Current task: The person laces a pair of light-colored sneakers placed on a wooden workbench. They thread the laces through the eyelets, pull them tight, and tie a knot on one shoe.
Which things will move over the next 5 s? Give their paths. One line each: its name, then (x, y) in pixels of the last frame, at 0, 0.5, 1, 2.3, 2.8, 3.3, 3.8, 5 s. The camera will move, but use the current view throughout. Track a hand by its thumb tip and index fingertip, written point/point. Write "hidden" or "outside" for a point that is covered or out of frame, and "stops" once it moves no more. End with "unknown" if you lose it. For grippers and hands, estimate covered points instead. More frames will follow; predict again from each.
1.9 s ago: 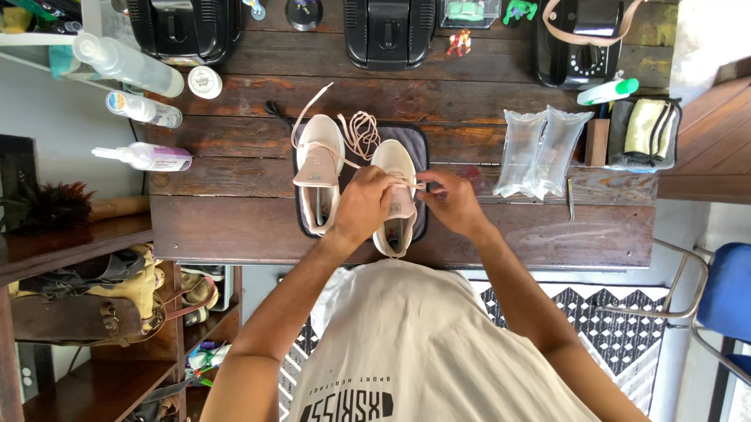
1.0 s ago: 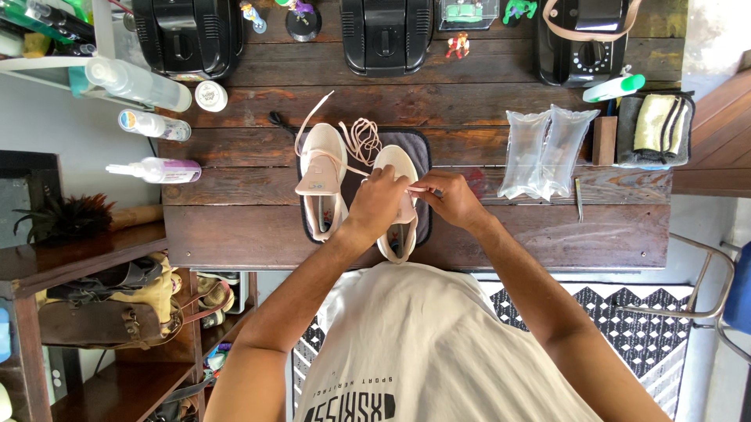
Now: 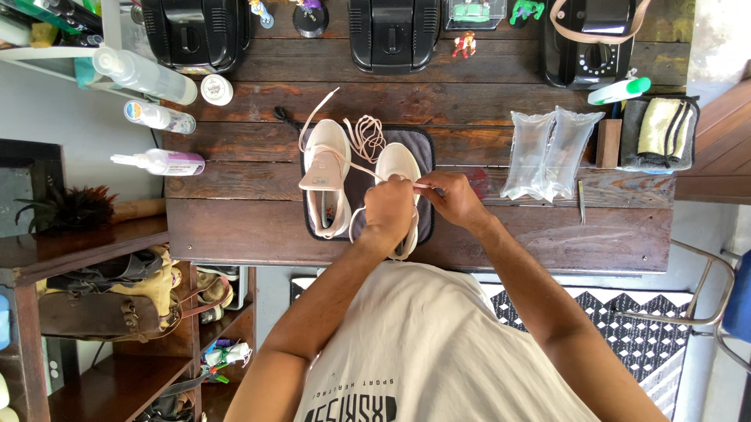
pale pink shoelace: (417, 185) (416, 188) (413, 184) (394, 185) (393, 183) (385, 183) (373, 182) (392, 180)
left hand: (404, 197)/(405, 198) (406, 189)/(404, 190) (407, 189)/(403, 188) (385, 182)/(391, 194) (386, 178)/(387, 189) (371, 181)/(368, 185) (355, 179)/(352, 186) (391, 172)/(395, 164)
right hand: (417, 189)/(415, 185) (420, 188)/(416, 186) (416, 189)/(416, 196) (393, 215)/(396, 205) (394, 218)/(394, 202) (391, 212)/(397, 206) (386, 211)/(393, 210) (399, 223)/(397, 209)

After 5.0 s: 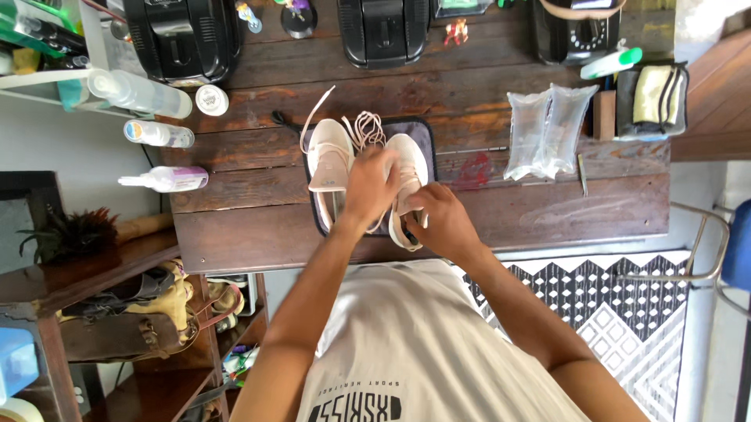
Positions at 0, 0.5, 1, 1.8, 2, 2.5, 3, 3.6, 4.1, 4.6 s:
pale pink shoelace: (399, 176) (401, 181) (398, 181) (390, 181) (388, 181) (402, 169) (439, 195) (416, 179) (424, 180) (427, 180)
left hand: (397, 168)/(400, 160) (422, 155)/(401, 144) (419, 159)/(395, 141) (392, 195)/(384, 190) (390, 194)/(387, 198) (382, 191)/(384, 197) (381, 181)/(390, 199) (394, 188)/(400, 173) (386, 197)/(388, 189) (388, 200)/(390, 195)
right hand: (410, 217)/(407, 203) (410, 209)/(409, 205) (416, 210)/(419, 215) (409, 175)/(400, 175) (399, 171)/(388, 179) (415, 161)/(401, 150) (441, 184)/(440, 185) (421, 170)/(422, 191) (457, 160)/(465, 179) (463, 160)/(471, 178)

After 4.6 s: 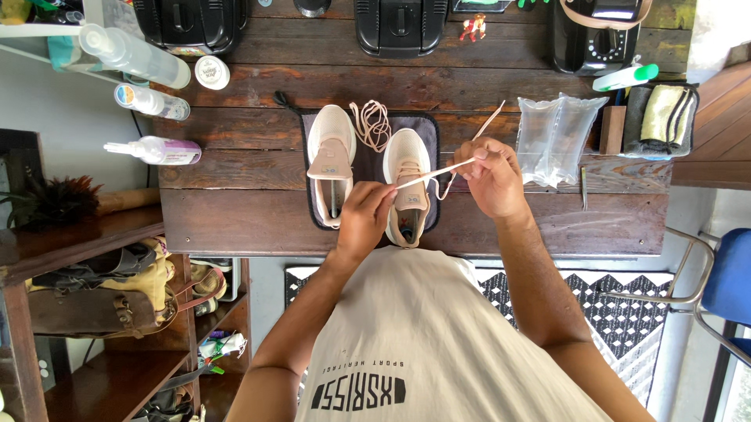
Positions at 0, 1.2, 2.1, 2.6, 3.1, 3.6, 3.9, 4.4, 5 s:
pale pink shoelace: (435, 173) (410, 175) (438, 170) (449, 170) (446, 173) (426, 175) (429, 173) (454, 177) (416, 178)
left hand: (392, 190)/(395, 186) (386, 180)/(383, 178) (396, 185)/(392, 181) (384, 185)/(389, 182) (388, 186)/(392, 179) (396, 188)/(393, 162) (419, 197)/(401, 142) (413, 192)/(401, 143) (393, 184)/(391, 179)
right hand: (476, 155)/(483, 175) (427, 180)/(424, 174) (402, 186)/(400, 184) (399, 192)/(401, 192) (397, 186)/(400, 185) (434, 170)/(432, 171) (435, 170)/(434, 169) (591, 139)/(602, 140) (419, 182)/(416, 173)

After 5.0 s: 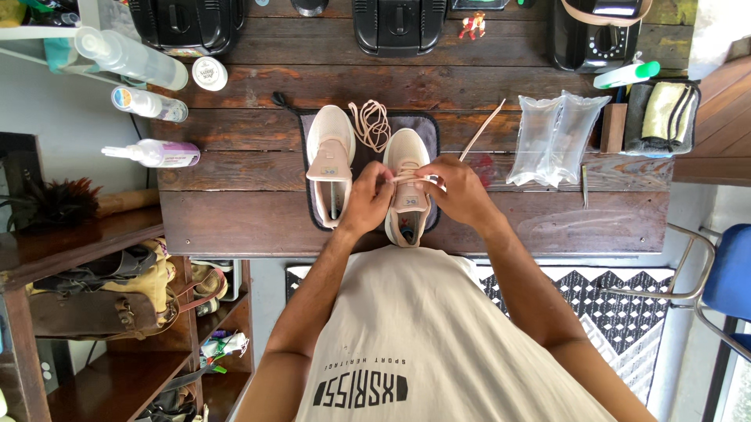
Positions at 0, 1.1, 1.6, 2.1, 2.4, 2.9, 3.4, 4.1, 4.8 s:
pale pink shoelace: (417, 178) (438, 188) (416, 190) (425, 166) (438, 165) (436, 172) (438, 180) stops
left hand: (393, 185)/(392, 179) (417, 198)/(410, 150) (393, 196)/(382, 214) (415, 164)/(429, 152) (429, 160)/(425, 176) (410, 162)/(404, 177) (439, 176)/(433, 192) (441, 184)/(444, 195) (441, 180)/(442, 189)
right hand: (420, 183)/(417, 173) (444, 179)/(446, 196) (422, 164)/(427, 168) (422, 171)/(425, 187) (447, 165)/(446, 162) (487, 183)/(488, 174) (446, 182)/(450, 165) (452, 182)/(443, 182) (449, 171)/(445, 169)

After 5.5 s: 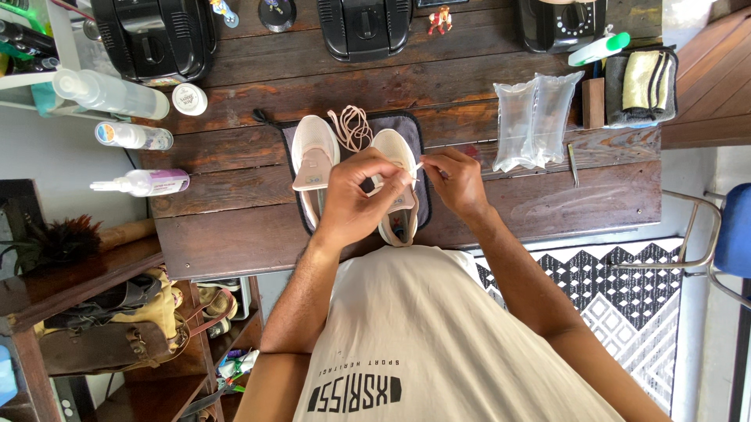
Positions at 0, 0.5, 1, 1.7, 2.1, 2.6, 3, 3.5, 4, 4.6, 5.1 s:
pale pink shoelace: (417, 168) (416, 174) (417, 179) (413, 181) (411, 176) (411, 178) (410, 177) (378, 178) (404, 174) (378, 188) (401, 179)
left hand: (407, 174)/(405, 183) (409, 182)/(407, 178) (413, 184)/(409, 185) (408, 189)/(407, 183) (409, 189)/(407, 183) (408, 190)/(408, 183) (406, 180)/(404, 181) (411, 184)/(405, 180) (395, 187)/(391, 174) (340, 169)/(351, 171) (384, 179)/(395, 170)
right hand: (425, 161)/(423, 159) (422, 168)/(424, 166) (420, 176)/(424, 174) (415, 178)/(419, 174) (411, 181)/(413, 176) (411, 181)/(412, 176) (409, 185)/(413, 175) (413, 185)/(413, 178) (414, 183)/(414, 169) (411, 185)/(408, 175) (415, 189)/(413, 177)

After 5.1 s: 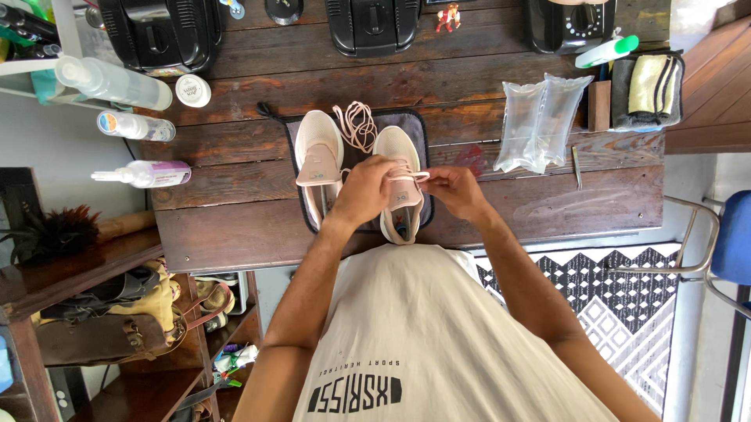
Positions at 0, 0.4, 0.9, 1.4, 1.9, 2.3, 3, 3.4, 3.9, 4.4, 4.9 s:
pale pink shoelace: (406, 176) (405, 174) (411, 173) (409, 174) (413, 169) (415, 170) (417, 171) (409, 171) (406, 173) (396, 175) (387, 177)
left hand: (389, 175)/(401, 167) (392, 179)/(395, 170) (402, 165)/(401, 174) (402, 170)/(403, 173) (407, 181)/(405, 178) (406, 176)/(406, 171) (408, 176)/(403, 178) (411, 176)/(412, 178) (400, 174)/(392, 184) (386, 174)/(377, 191) (374, 166)/(368, 185)
right hand: (420, 187)/(417, 174) (413, 180)/(414, 174) (419, 173)/(419, 172) (414, 169)/(408, 175) (424, 165)/(420, 169) (425, 167)/(421, 172) (418, 183)/(412, 171) (410, 188)/(412, 167) (411, 192)/(412, 173) (396, 186)/(401, 167) (400, 186)/(390, 170)

